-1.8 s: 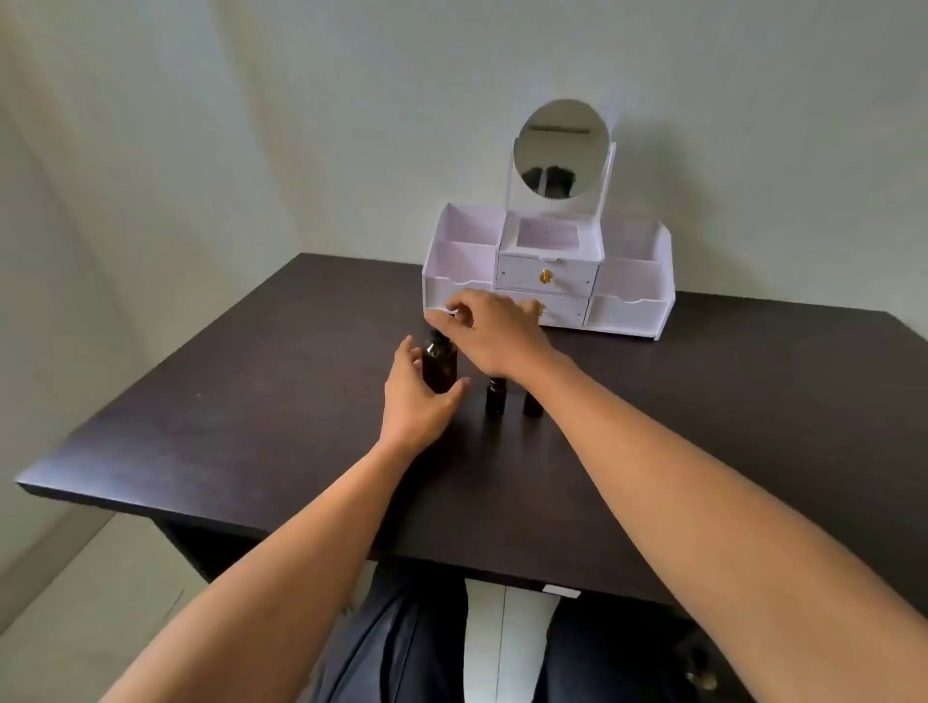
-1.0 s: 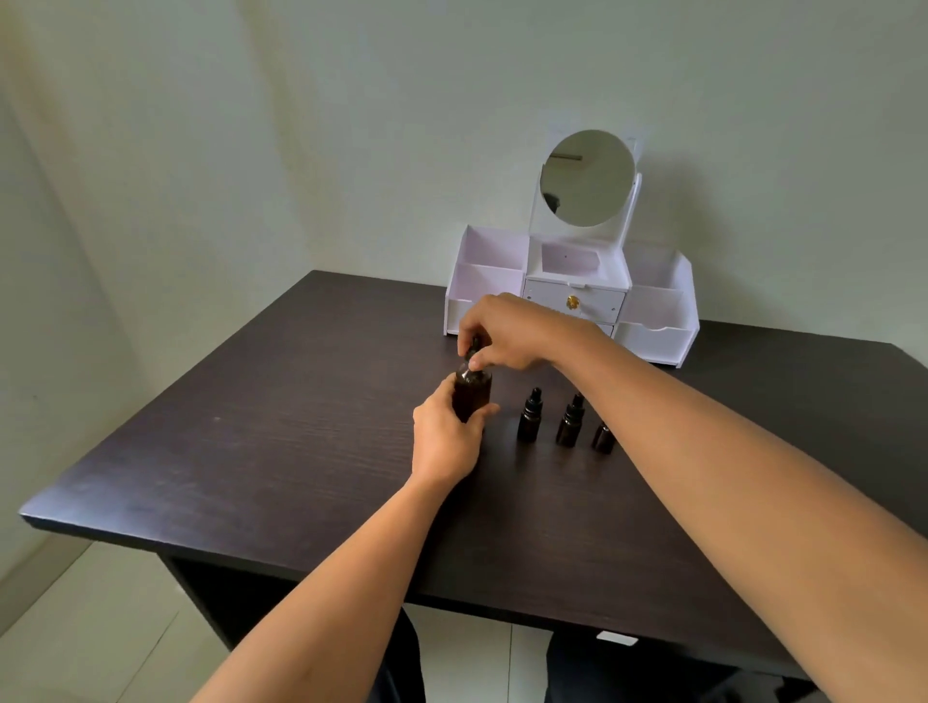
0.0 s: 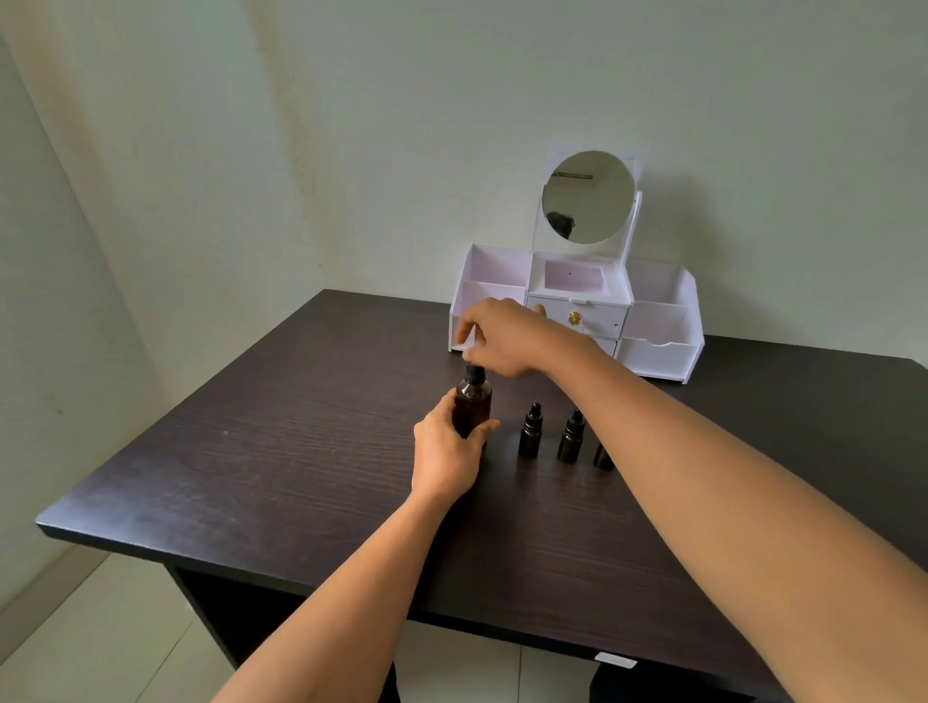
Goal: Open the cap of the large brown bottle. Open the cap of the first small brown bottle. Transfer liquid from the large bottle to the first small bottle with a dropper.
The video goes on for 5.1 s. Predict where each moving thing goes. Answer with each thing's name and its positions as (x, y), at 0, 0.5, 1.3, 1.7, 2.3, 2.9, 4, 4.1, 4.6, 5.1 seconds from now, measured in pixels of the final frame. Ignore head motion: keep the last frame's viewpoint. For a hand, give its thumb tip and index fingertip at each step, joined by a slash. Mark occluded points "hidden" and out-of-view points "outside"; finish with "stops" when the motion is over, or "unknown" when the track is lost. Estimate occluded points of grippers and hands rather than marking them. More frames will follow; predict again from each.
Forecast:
small brown glass bottle: (529, 441) (529, 441) (493, 450) (461, 458) stops
small black dropper cap with glass pipette: (534, 415) (534, 415) (497, 425) (466, 444) (464, 446) (463, 444) (483, 408) (504, 398) (499, 406) (494, 413)
left hand: (496, 418)/(472, 387) (495, 417)/(472, 387) (507, 461)/(452, 423) (480, 452)/(470, 446) (476, 452)/(461, 446) stops
right hand: (465, 348)/(455, 337) (465, 358)/(457, 333) (476, 421)/(492, 418) (439, 433)/(472, 417) (441, 435)/(455, 416) (445, 427)/(457, 420) (479, 386)/(481, 391) (506, 374)/(506, 383) (503, 399)/(498, 388) (505, 419)/(491, 396)

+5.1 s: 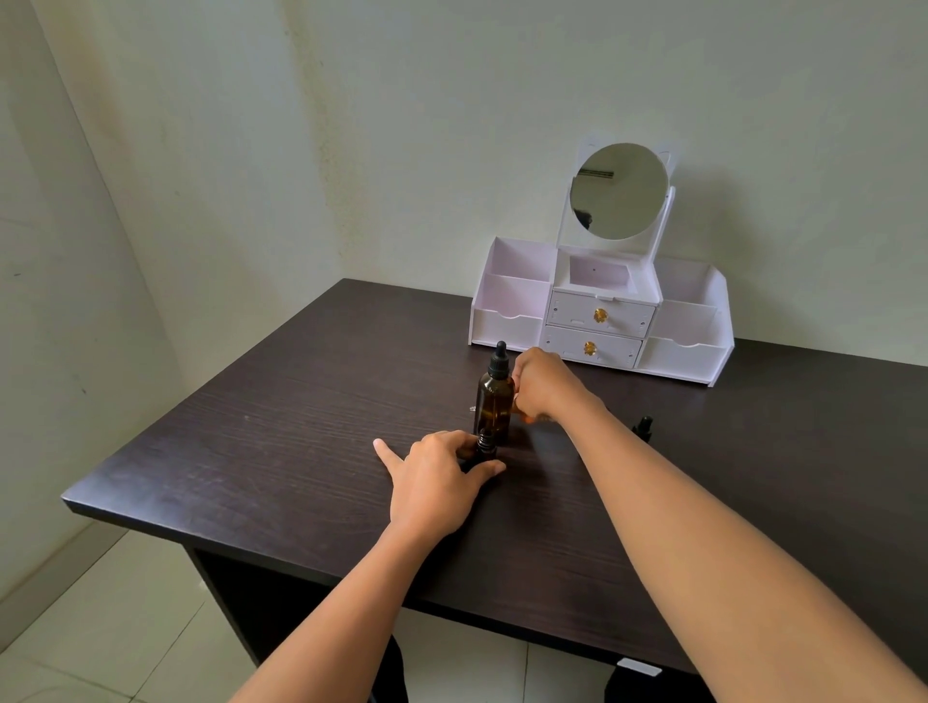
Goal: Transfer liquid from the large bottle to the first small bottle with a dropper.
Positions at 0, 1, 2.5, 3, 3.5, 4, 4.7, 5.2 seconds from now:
large black dropper cap with glass pipette: (499, 364) (499, 364) (499, 370) (499, 372) (501, 369) (503, 347) (545, 308) (511, 359)
right hand: (526, 415)/(513, 391) (534, 374)/(523, 368) (495, 342)/(511, 356) (501, 352)/(506, 360) (500, 341)/(518, 350) (508, 328)/(507, 337) (551, 283)/(554, 283) (514, 335)/(518, 335)

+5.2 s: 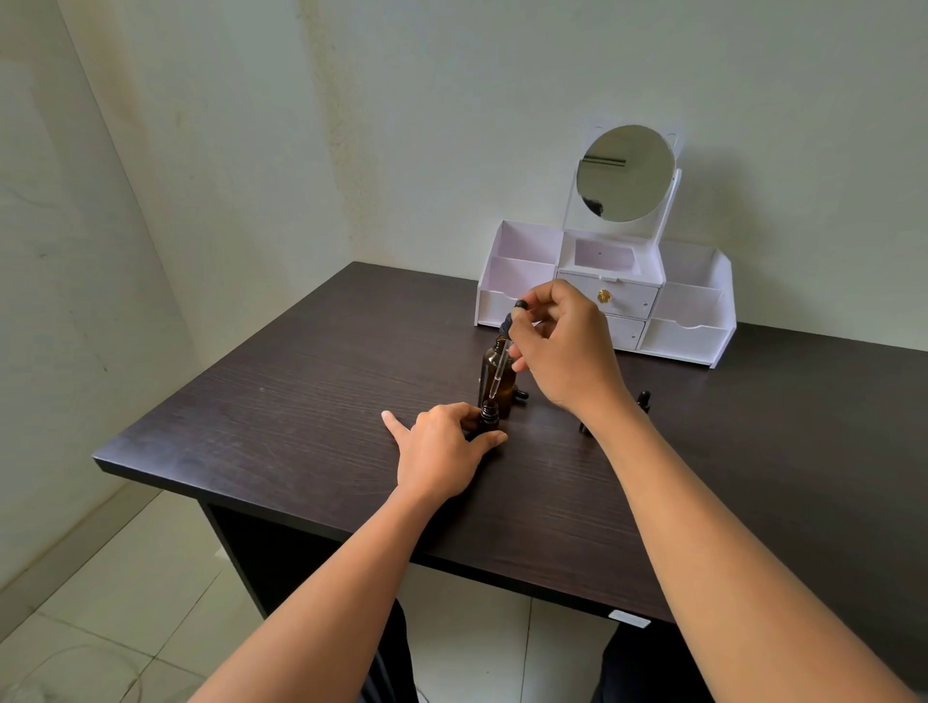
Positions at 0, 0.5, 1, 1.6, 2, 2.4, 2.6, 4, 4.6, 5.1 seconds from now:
large black dropper cap with glass pipette: (510, 325) (503, 333) (500, 339) (502, 341) (538, 279) (517, 289) (505, 307) (504, 326) (500, 341) (502, 341)
right hand: (516, 308)/(520, 308) (507, 317)/(512, 315) (504, 321)/(506, 325) (504, 327)/(508, 328) (540, 262)/(551, 262) (519, 272)/(526, 273) (506, 285)/(508, 289) (505, 307)/(506, 316) (500, 318)/(502, 326) (499, 323)/(501, 326)

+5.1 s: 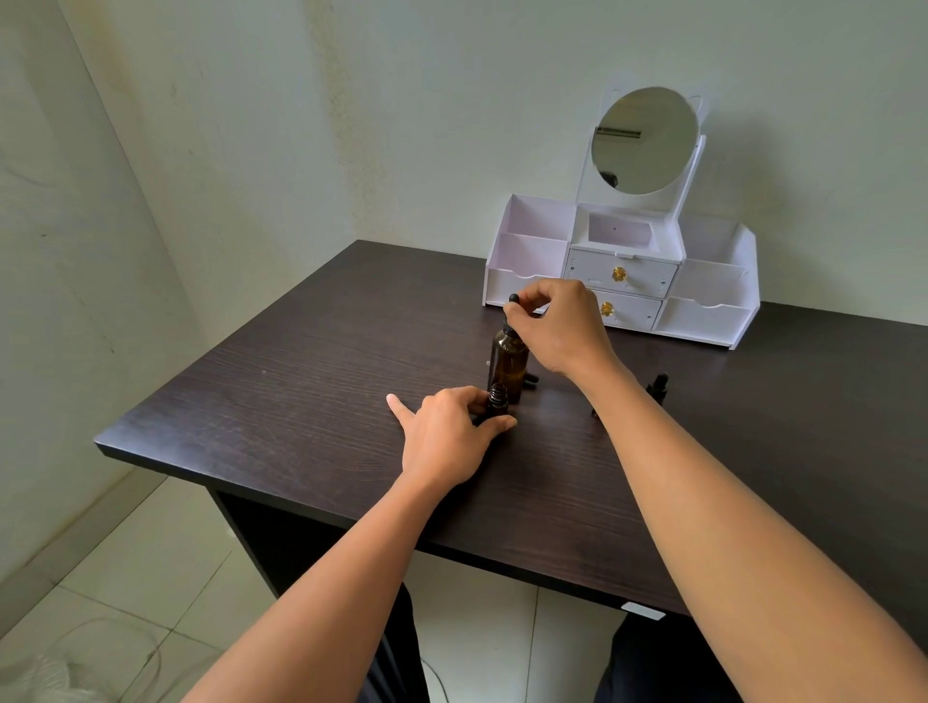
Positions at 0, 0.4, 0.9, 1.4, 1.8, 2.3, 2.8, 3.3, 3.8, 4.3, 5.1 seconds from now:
large black dropper cap with glass pipette: (512, 322) (525, 270) (552, 241) (529, 298) (522, 310) (519, 317) (518, 322) (516, 327) (521, 316) (543, 256) (520, 291)
right hand: (509, 303)/(511, 306) (528, 252)/(529, 256) (559, 216)/(561, 221) (532, 277)/(535, 281) (526, 292)/(526, 294) (520, 298)/(523, 306) (524, 303)/(524, 317) (508, 309)/(519, 304) (514, 302)/(527, 288) (539, 247)/(558, 236) (525, 275)/(525, 273)

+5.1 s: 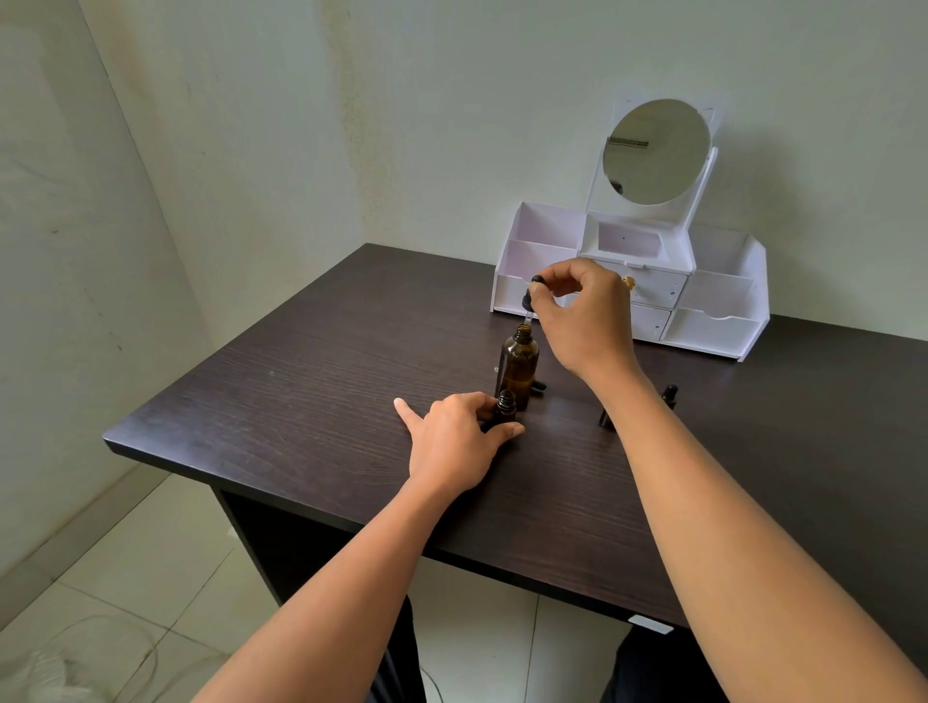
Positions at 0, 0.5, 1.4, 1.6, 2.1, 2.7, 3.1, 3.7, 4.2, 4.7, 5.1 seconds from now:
large black dropper cap with glass pipette: (531, 299) (526, 304) (523, 330) (524, 331) (522, 332) (522, 331) (541, 280) (566, 281) (542, 333) (538, 338) (538, 342)
right hand: (537, 282)/(536, 281) (533, 286)/(533, 286) (521, 305)/(525, 304) (524, 307)/(523, 310) (520, 312)/(524, 313) (522, 310)/(522, 313) (545, 262)/(541, 264) (573, 262)/(579, 260) (547, 315)/(554, 318) (543, 320)/(547, 330) (536, 327)/(543, 330)

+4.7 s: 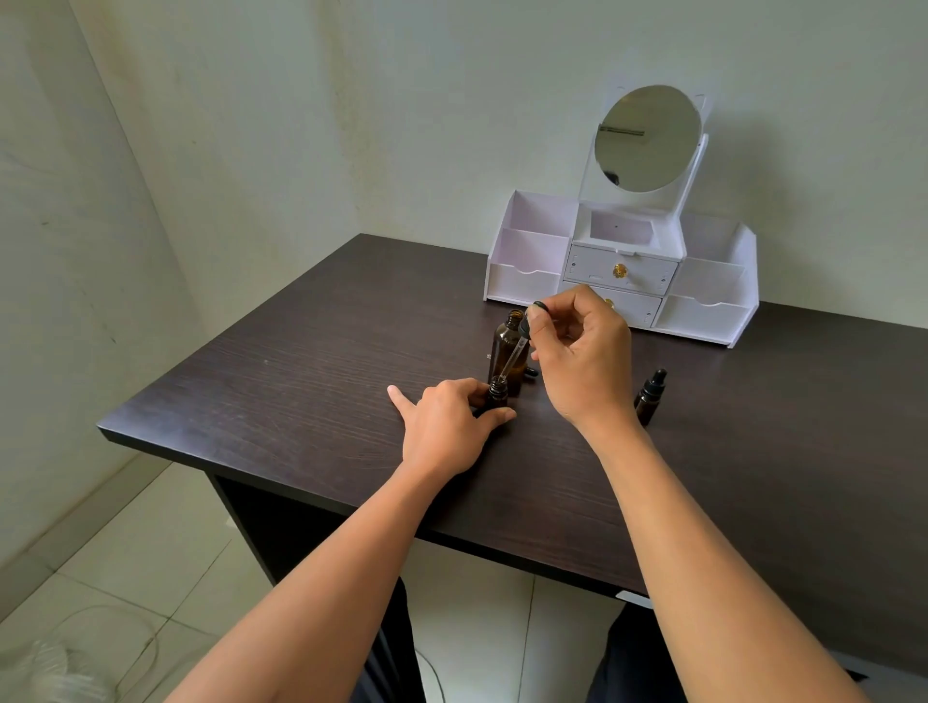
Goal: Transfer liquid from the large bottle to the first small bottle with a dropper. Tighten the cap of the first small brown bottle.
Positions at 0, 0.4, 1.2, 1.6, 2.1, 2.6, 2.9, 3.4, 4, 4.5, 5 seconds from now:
large black dropper cap with glass pipette: (528, 323) (528, 328) (521, 324) (520, 328) (532, 311) (547, 247) (521, 294) (513, 315) stops
small black dropper cap with glass pipette: (529, 373) (529, 373) (529, 373) (529, 373) (529, 373) (529, 373) (529, 373) (529, 373) (529, 372) (534, 364) (574, 301)
right hand: (532, 305)/(537, 315) (526, 312)/(533, 315) (515, 315)/(525, 299) (514, 318)/(524, 304) (530, 300)/(546, 279) (544, 241)/(563, 227) (522, 277)/(528, 271) (514, 294)/(521, 287) (537, 369)/(535, 349) (536, 363)/(535, 350) (591, 292)/(605, 256)

